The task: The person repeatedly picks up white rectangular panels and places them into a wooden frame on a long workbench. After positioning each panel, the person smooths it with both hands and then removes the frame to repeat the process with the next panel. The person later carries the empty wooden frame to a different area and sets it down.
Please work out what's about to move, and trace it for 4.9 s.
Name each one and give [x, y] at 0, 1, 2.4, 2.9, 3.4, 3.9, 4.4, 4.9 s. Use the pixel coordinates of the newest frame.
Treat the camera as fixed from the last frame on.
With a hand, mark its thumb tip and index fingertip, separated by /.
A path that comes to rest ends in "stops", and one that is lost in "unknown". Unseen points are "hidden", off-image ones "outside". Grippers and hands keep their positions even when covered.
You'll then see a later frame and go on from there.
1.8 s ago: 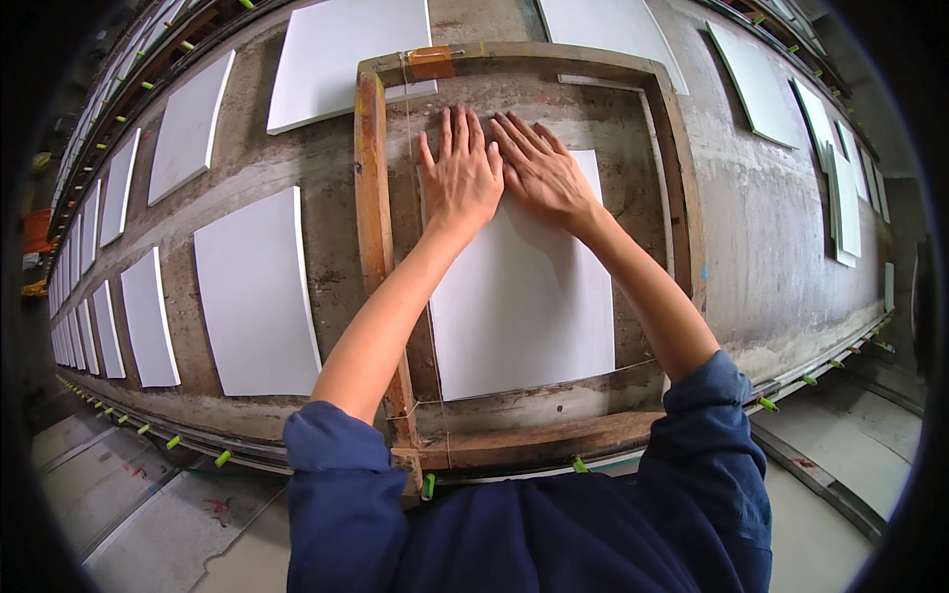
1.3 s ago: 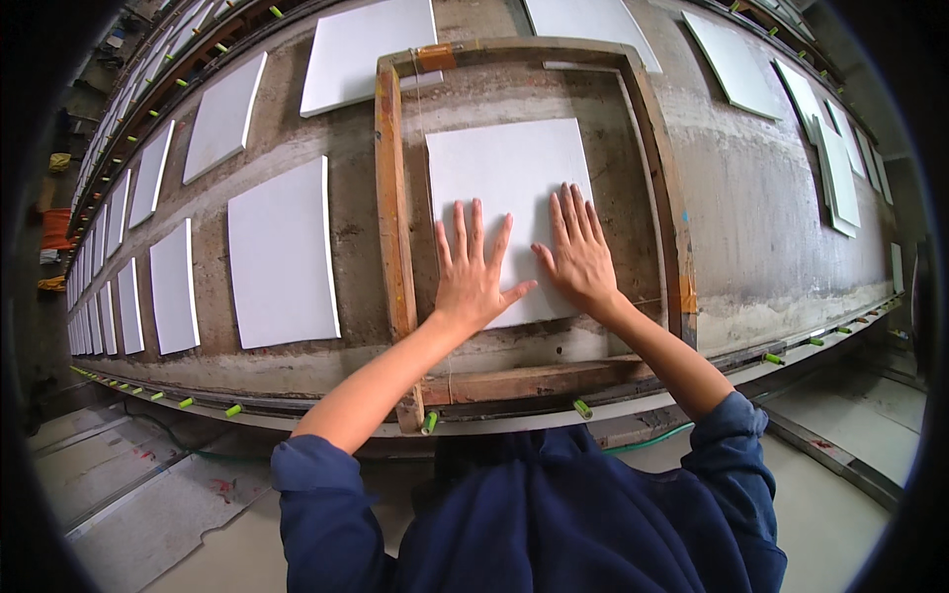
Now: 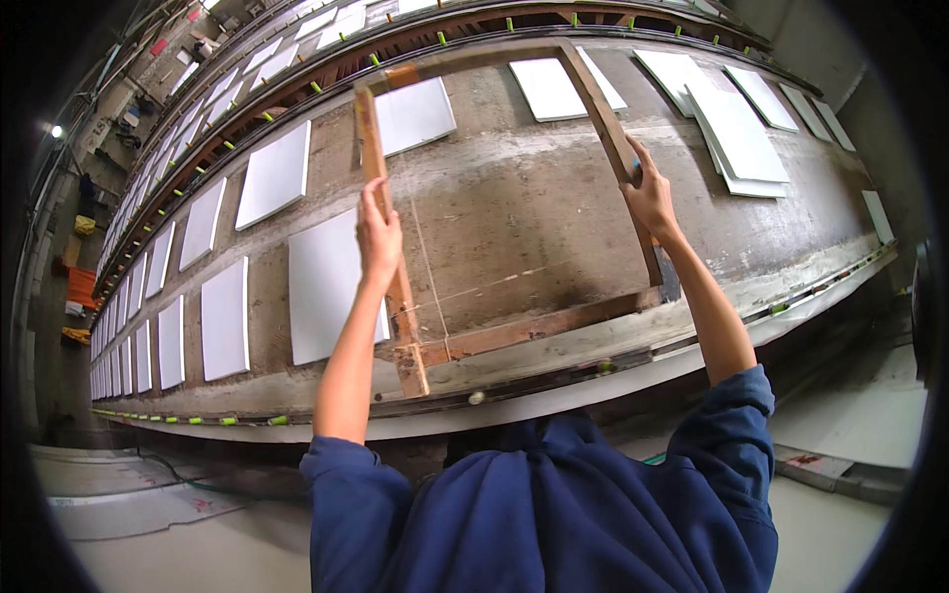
wooden frame with guide strings: [507, 205] [551, 230] stops
white rectangular panel: [737, 133] [737, 133] [749, 132] [628, 184] [544, 222] stops
left hand: [391, 214]/[380, 181] [445, 241]/[447, 226] [721, 151]/[699, 138] [558, 216]/[549, 194] [473, 254]/[464, 256] [479, 262]/[473, 259] [477, 261]/[471, 263] [533, 278]/[492, 240]
right hand: [626, 187]/[631, 135] [656, 232]/[651, 194] [794, 167]/[798, 155] [689, 165]/[689, 139] [596, 196]/[598, 167] [593, 213]/[599, 183] [584, 214]/[594, 186] [559, 284]/[552, 239]

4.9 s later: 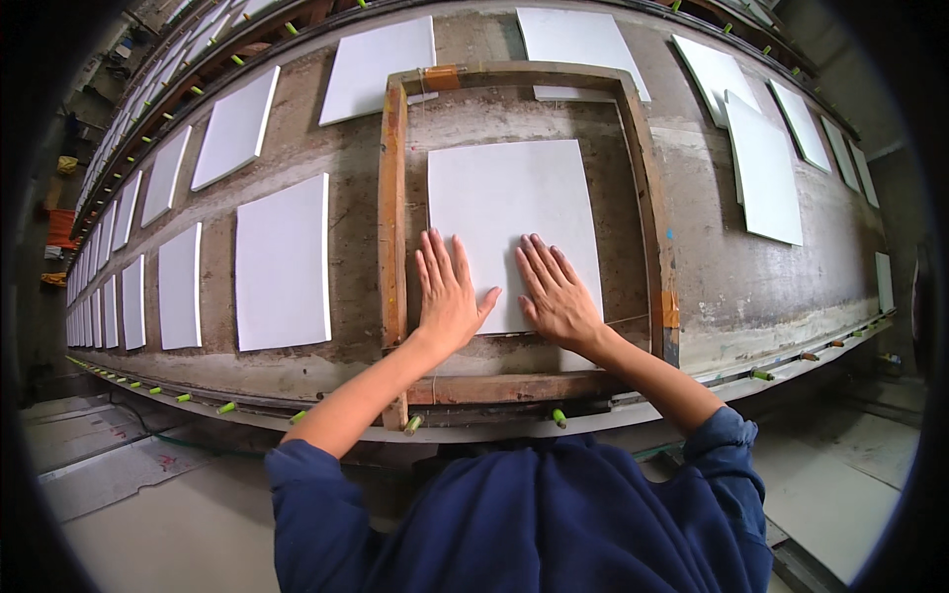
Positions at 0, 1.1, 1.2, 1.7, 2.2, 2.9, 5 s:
wooden frame with guide strings: [522, 234] [522, 234] [522, 234] [522, 234] [549, 209] [630, 204] [720, 225]
white rectangular panel: [764, 169] [764, 169] [764, 169] [764, 169] [764, 169] [764, 169] [528, 188]
left hand: [496, 288]/[453, 238] [551, 286]/[523, 205] [539, 216]/[495, 155] [448, 269]/[408, 223] [394, 232]/[368, 190] [500, 234]/[481, 198] [505, 244]/[458, 228]
right hand: [524, 299]/[524, 248] [543, 226]/[543, 182] [554, 168]/[563, 132] [620, 251]/[636, 202] [671, 241]/[677, 185] [724, 215]/[726, 185] [609, 195]/[616, 167]

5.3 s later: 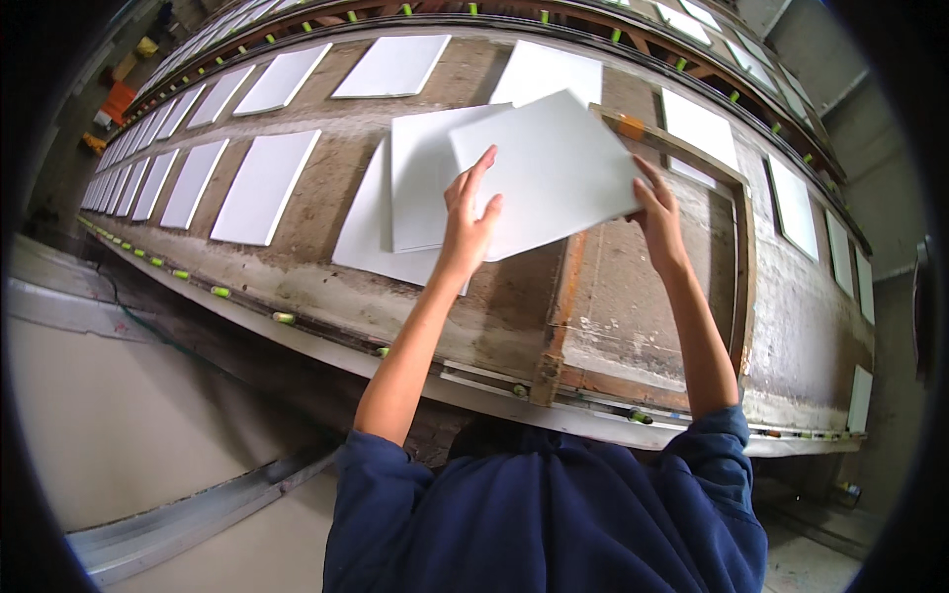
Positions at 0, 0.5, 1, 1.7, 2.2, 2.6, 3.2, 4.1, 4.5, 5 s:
wooden frame with guide strings: [652, 267] [652, 267] [649, 266] [626, 262] [622, 259] [628, 264] stops
white rectangular panel: [546, 173] [650, 257] [648, 262] [648, 262] [648, 262] [648, 262] [648, 262] [632, 262] stops
white rectangular panel: [442, 178] [442, 178] [442, 178] [442, 178] [450, 155] [464, 153] stops
left hand: [506, 203]/[494, 155] [574, 258]/[564, 207] [564, 258]/[555, 197] [536, 258]/[529, 206] [495, 225]/[517, 204] [537, 227]/[523, 196] [535, 235]/[525, 197] [570, 266]/[581, 220] [568, 266]/[588, 223] [572, 274]/[581, 219]
right hand: [635, 185]/[633, 164] [702, 317]/[711, 293] [735, 314]/[753, 291] [713, 314]/[735, 284] [717, 318]/[738, 285] [715, 318]/[739, 286] [714, 316]/[734, 285] [665, 296]/[688, 257] [658, 301]/[681, 265] [660, 299]/[681, 265]

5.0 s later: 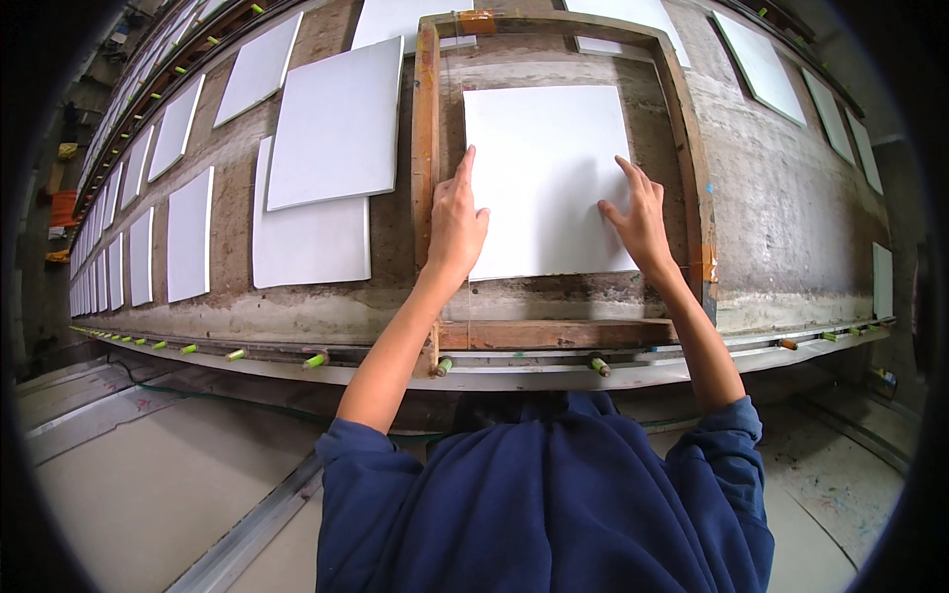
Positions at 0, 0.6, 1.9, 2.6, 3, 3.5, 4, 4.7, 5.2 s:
wooden frame with guide strings: [560, 181] [560, 181] [560, 181] [560, 181] [560, 181] [560, 181] [601, 155] [713, 191] [740, 205]
left hand: [487, 210]/[470, 148] [523, 216]/[485, 169] [576, 259]/[555, 169] [535, 98]/[491, 68] [566, 200]/[531, 139] [481, 206]/[465, 149] [455, 153]/[467, 142] [632, 182]/[630, 179] [665, 201]/[674, 200]
right hand: [606, 206]/[622, 160] [590, 216]/[601, 174] [570, 233]/[591, 175] [563, 92]/[591, 64] [569, 172]/[582, 131] [663, 185]/[690, 135] [720, 166]/[748, 125] [779, 205]/[796, 181] [800, 221]/[814, 198]

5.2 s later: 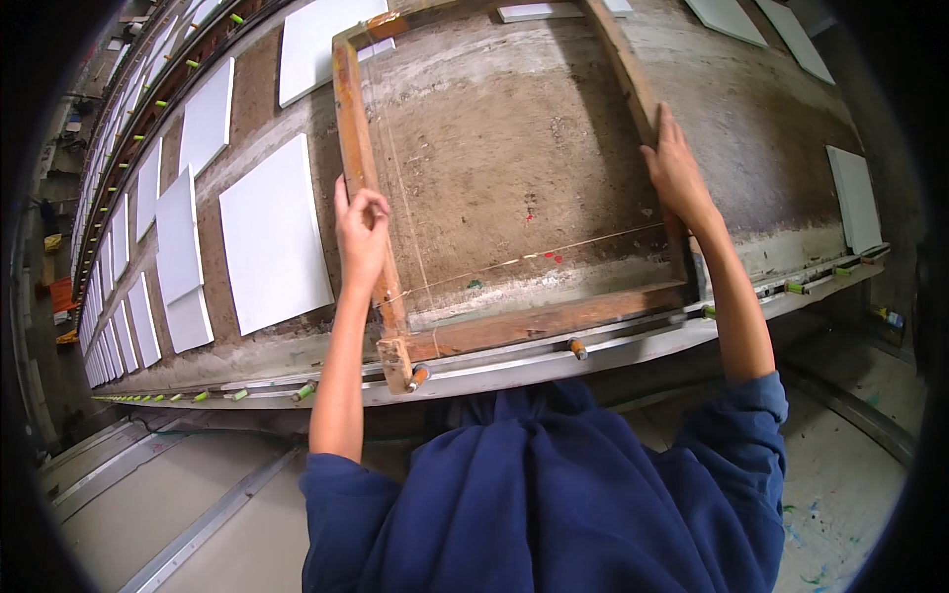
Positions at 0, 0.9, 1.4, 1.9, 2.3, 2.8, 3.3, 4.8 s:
wooden frame with guide strings: [512, 166] [503, 149] stops
white rectangular panel: [178, 237] [178, 237] [176, 241] [215, 228] [551, 128] [506, 152] [498, 162] [499, 163]
left hand: [378, 213]/[379, 210] [191, 315]/[186, 310] [180, 282]/[172, 284] [200, 295]/[197, 263] [392, 212]/[388, 185] [413, 213]/[407, 199] [415, 218]/[409, 207] [490, 243]/[438, 193]
right hand: [645, 147]/[665, 106] [243, 254]/[248, 248] [194, 249]/[208, 225] [257, 229]/[273, 155] [633, 106]/[646, 68] [570, 115]/[579, 84] [563, 128]/[576, 91] [525, 188]/[528, 141]

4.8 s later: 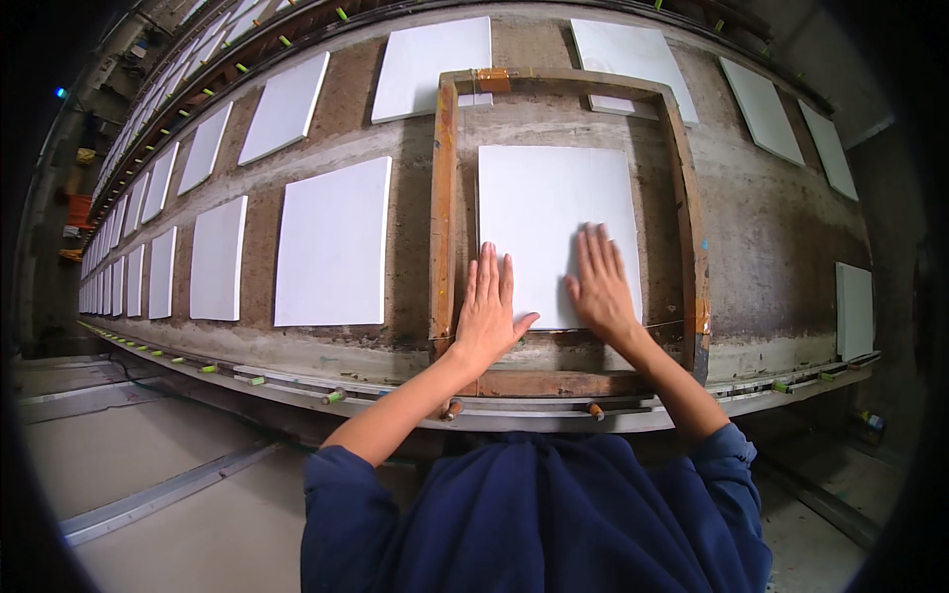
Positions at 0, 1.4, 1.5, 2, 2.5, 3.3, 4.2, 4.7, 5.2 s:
wooden frame with guide strings: [566, 230] [566, 230] [566, 230] [566, 230] [566, 230] [671, 229] [763, 262] [757, 260] [793, 256]
left hand: [536, 309]/[503, 254] [548, 186]/[502, 147] [547, 205]/[499, 161] [565, 341]/[553, 258] [547, 312]/[529, 237] [537, 224]/[526, 171] [672, 257]/[670, 237] [680, 268]/[682, 238] [824, 291]/[832, 270]
right hand: [576, 268]/[589, 227] [594, 167]/[619, 139] [594, 189]/[621, 158] [571, 296]/[580, 241] [588, 289]/[601, 235] [764, 246]/[777, 196] [803, 270]/[814, 239] [796, 275]/[803, 244] [848, 314]/[861, 299]

